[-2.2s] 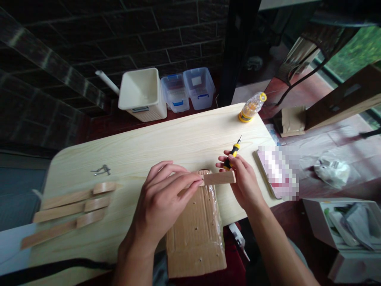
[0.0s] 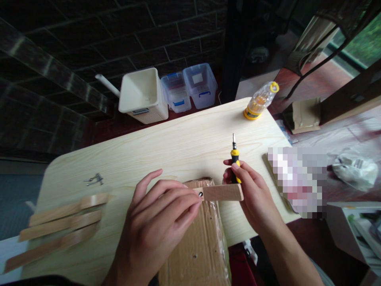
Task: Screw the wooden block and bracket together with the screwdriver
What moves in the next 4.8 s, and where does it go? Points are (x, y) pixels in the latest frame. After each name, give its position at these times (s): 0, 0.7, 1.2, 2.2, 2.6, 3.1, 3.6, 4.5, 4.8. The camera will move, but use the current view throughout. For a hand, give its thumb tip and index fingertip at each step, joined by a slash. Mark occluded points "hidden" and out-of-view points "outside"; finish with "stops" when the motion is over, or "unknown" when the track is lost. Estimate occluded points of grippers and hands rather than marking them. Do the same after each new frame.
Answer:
yellow and black screwdriver: (235, 160) (227, 172) (221, 177) (220, 177) (218, 178) (217, 177) (215, 178) (228, 175) (225, 176)
curved wooden hook bracket: (205, 193) (204, 194) (205, 194) (205, 194) (205, 195) (198, 198) stops
small metal screw: (201, 195) (200, 195) (201, 195) (200, 194) (199, 196) (197, 195) (192, 198) (198, 200) (199, 203)
left hand: (193, 196)/(200, 205) (195, 195)/(202, 205) (195, 195)/(202, 205) (192, 194)/(197, 198) (195, 204)/(197, 193) (182, 213)/(180, 208) (191, 214)/(198, 206) (192, 208)/(199, 196) (192, 206)/(198, 196)
right hand: (232, 163)/(224, 164) (210, 191)/(216, 182) (203, 198)/(211, 190) (197, 203)/(211, 192) (197, 199)/(210, 192) (196, 196)/(208, 192) (195, 197)/(208, 192) (209, 191)/(215, 185) (206, 186)/(214, 187)

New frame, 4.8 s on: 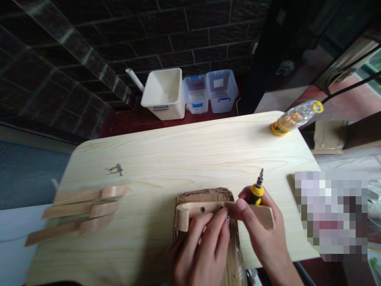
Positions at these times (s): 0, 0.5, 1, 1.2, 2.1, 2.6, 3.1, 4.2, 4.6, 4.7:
yellow and black screwdriver: (257, 193) (256, 196) (271, 195) (267, 195) (268, 195) (267, 193) stops
small metal screw: (227, 218) (228, 223) (229, 229) (227, 226) (221, 213) (221, 210) (224, 208) hidden hidden hidden
right hand: (236, 200)/(241, 202) (237, 200)/(240, 202) (299, 236)/(255, 211) (264, 218)/(251, 207) (267, 226)/(250, 204) (267, 217)/(249, 204) (245, 202)/(248, 204) (237, 195)/(245, 201) stops

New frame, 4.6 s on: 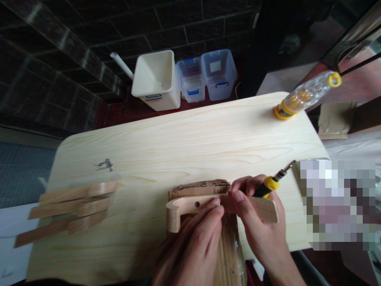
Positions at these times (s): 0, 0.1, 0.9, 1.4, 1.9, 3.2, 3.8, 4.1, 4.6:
yellow and black screwdriver: (268, 186) (268, 186) (268, 185) (268, 185) (269, 184) (269, 183) (293, 189) (335, 180) hidden
curved wooden hook bracket: (222, 203) (222, 203) (223, 202) (223, 202) (222, 202) (222, 202) (223, 205) (222, 208) (222, 212)
right hand: (235, 190)/(245, 195) (235, 190)/(245, 194) (235, 190)/(242, 194) (236, 188)/(244, 194) (236, 188)/(245, 194) (236, 189)/(242, 193) (324, 216)/(266, 186) (340, 194)/(323, 165) unknown

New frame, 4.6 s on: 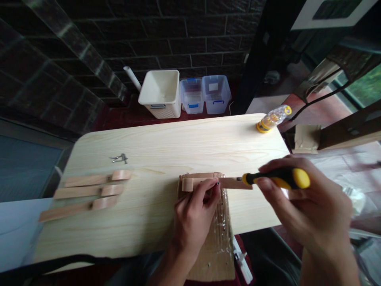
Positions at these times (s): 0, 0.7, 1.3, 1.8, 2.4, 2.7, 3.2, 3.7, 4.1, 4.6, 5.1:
yellow and black screwdriver: (271, 179) (258, 157) (262, 155) (257, 162) (260, 169) (265, 172) (258, 171) (250, 164) stops
curved wooden hook bracket: (218, 183) (223, 175) (221, 173) (221, 174) (222, 177) (223, 180) (222, 184) (220, 180) stops
small metal screw: (217, 184) (222, 175) (219, 174) (220, 175) (220, 179) (220, 180) (220, 184) (221, 180) (221, 179) stops
left hand: (216, 186)/(217, 183) (221, 178)/(222, 175) (216, 176)/(219, 174) (216, 177)/(220, 173) (216, 181)/(221, 179) (215, 183)/(222, 180) (216, 188)/(222, 187) (216, 184)/(223, 181) stops
right hand: (253, 182)/(262, 177) (243, 160)/(251, 164) (272, 151)/(265, 153) (265, 157)/(258, 158) (277, 164)/(263, 165) (284, 168)/(266, 168) (274, 168)/(259, 167) (262, 159)/(252, 160) (259, 163)/(252, 164) stops

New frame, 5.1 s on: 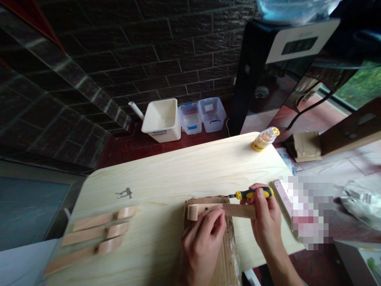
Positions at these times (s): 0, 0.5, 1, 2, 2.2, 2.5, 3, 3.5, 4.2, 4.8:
yellow and black screwdriver: (249, 194) (248, 194) (249, 193) (246, 211) (244, 215) (235, 214) (233, 216) (233, 221) (226, 223) (228, 219)
right hand: (256, 189)/(252, 189) (255, 188)/(251, 188) (255, 188)/(251, 188) (236, 218)/(239, 213) (235, 222)/(237, 217) (227, 222)/(228, 217) (227, 225)/(221, 206) (228, 229)/(219, 212) (234, 236)/(212, 209) (236, 229)/(219, 206)

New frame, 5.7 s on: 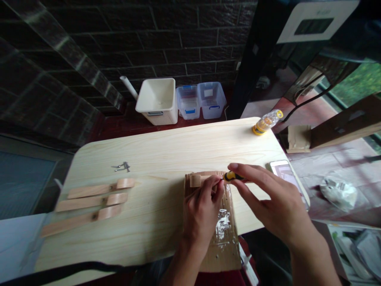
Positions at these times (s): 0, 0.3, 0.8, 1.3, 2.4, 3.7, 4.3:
right hand: (236, 185)/(227, 169) (236, 185)/(226, 168) (238, 186)/(226, 165) (239, 187)/(230, 164) (239, 191)/(232, 180) (238, 186)/(237, 175) (236, 187)/(236, 176)

